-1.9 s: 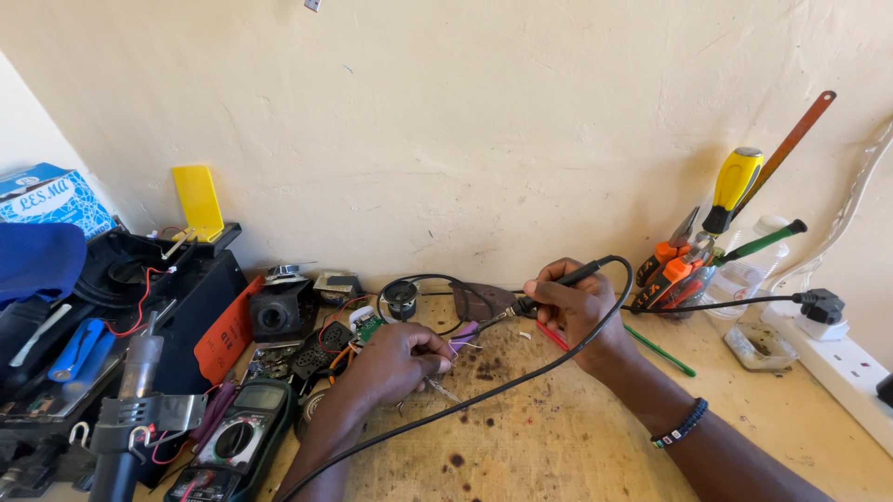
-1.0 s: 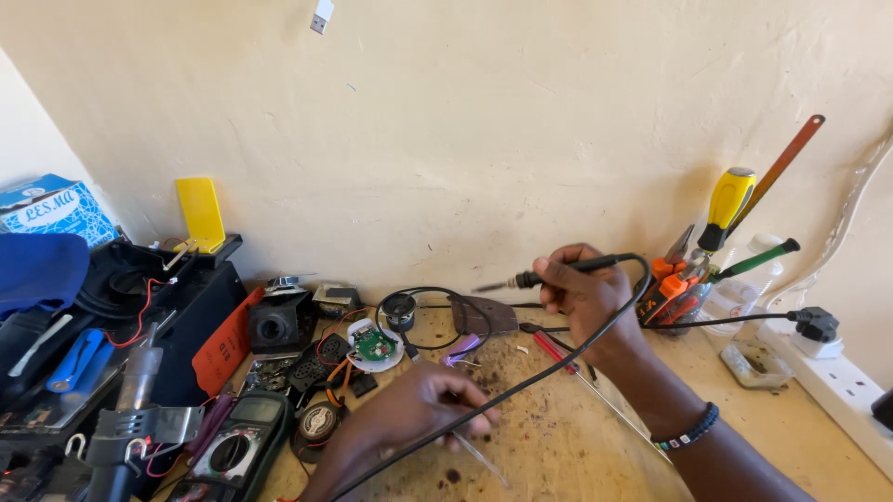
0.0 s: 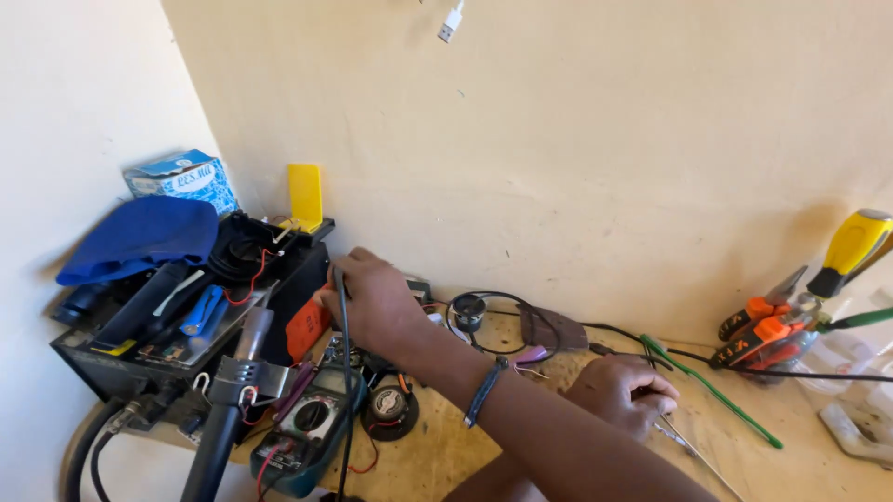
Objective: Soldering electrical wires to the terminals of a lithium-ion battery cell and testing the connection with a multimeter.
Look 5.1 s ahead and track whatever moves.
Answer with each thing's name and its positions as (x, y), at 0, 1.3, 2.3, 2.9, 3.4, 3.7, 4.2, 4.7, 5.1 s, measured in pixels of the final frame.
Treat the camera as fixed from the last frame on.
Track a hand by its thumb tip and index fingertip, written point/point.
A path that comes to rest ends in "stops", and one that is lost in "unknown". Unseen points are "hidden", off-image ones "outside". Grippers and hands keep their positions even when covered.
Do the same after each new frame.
black soldering iron: (336, 279) (346, 320) stops
purple battery cell: (527, 356) (518, 365) (532, 368) (557, 330) (547, 339) (543, 342) stops
thin white wire: (530, 371) (516, 378) (519, 374) (500, 302) (499, 303) (519, 324) (521, 316) (529, 317) (531, 309)
twisted silver solder wire: (667, 430) (624, 420) stops
left hand: outside/(711, 490) (508, 371)/(529, 369) (512, 365)/(524, 364) (505, 300)/(515, 283) (512, 308)/(521, 292) (521, 321)/(523, 304) (524, 323)/(524, 307) stops
right hand: (318, 295)/(334, 288) (560, 355)/(555, 359) (542, 372)/(540, 364) (553, 344)/(548, 324) (542, 352)/(538, 334) (537, 359)/(537, 340) (538, 363)/(535, 348) stops

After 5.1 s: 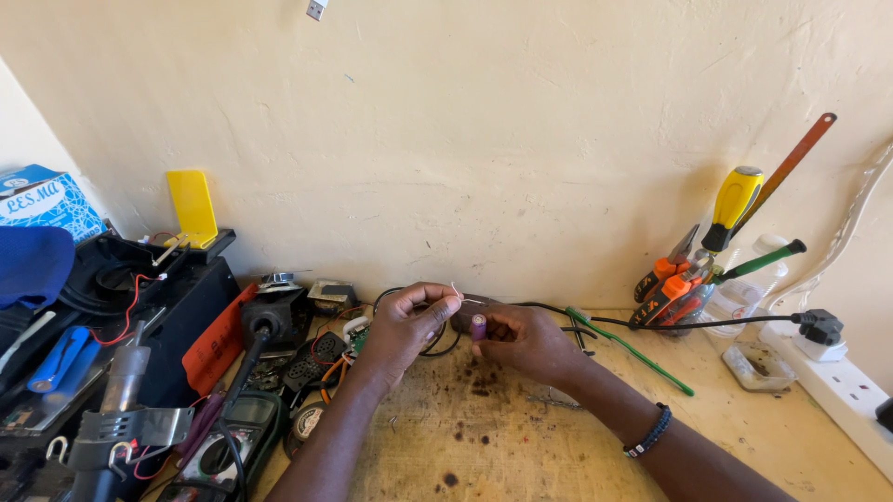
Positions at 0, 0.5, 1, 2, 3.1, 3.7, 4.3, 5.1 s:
thin white wire: (462, 296) (454, 312) (450, 302) (470, 313) (462, 321) stops
left hand: (455, 305)/(456, 299) (450, 317)/(447, 315) (451, 307)/(449, 308) (467, 321)/(470, 314) (466, 329)/(470, 324) (467, 326)/(473, 315) stops
right hand: (477, 353)/(474, 340) (475, 352)/(476, 333) (476, 351)/(474, 332) (481, 354)/(470, 321) (472, 341)/(481, 312) (472, 341)/(473, 314) (472, 340)/(480, 306) (473, 342)/(479, 308)

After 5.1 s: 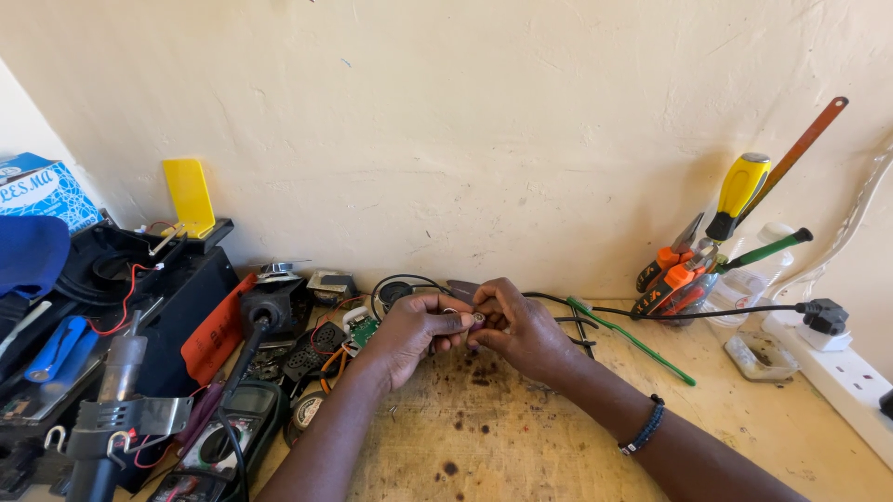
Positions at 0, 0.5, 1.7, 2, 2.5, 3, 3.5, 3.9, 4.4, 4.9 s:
black soldering iron: (260, 325) (260, 325) (260, 325) (260, 325) (260, 325) (260, 325) (252, 326) (238, 352) (452, 196) (554, 247)
thin white wire: (455, 311) (455, 309) (468, 314) (469, 314) (472, 316) (472, 318) (467, 315) (470, 318) (456, 315) (468, 323)
left hand: (469, 321)/(467, 310) (471, 319)/(469, 307) (465, 319)/(471, 307) (463, 315)/(472, 305) (465, 311)/(477, 305) (473, 316)/(483, 313) (471, 314)/(474, 312) (472, 318)/(480, 313) (449, 309)/(466, 306) (469, 317)/(481, 306)
right hand: (471, 337)/(477, 303) (472, 331)/(476, 308) (480, 320)/(476, 302) (481, 319)/(477, 302) (481, 322)/(478, 301) (501, 291)/(490, 266) (287, 344)/(255, 334) (242, 364)/(228, 352) (434, 192)/(434, 191) (556, 239)/(548, 235)

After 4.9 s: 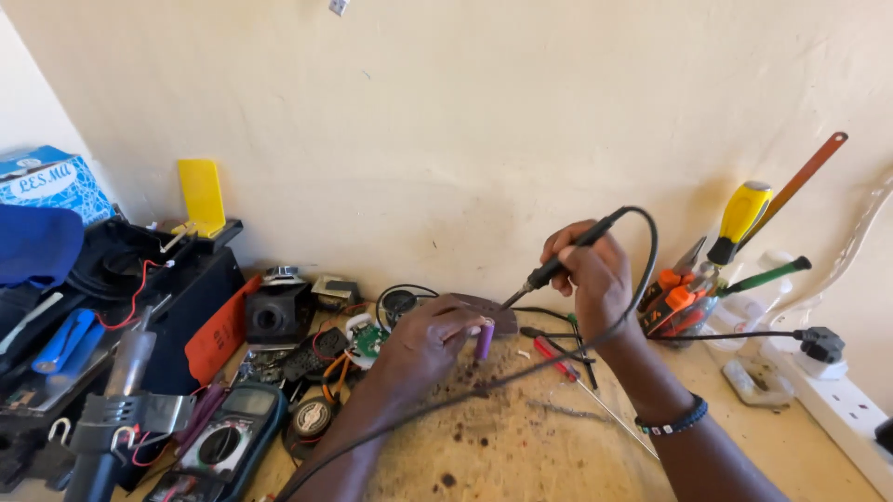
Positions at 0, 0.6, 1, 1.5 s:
right hand: (566, 250)/(559, 246) (534, 280)/(547, 270) stops

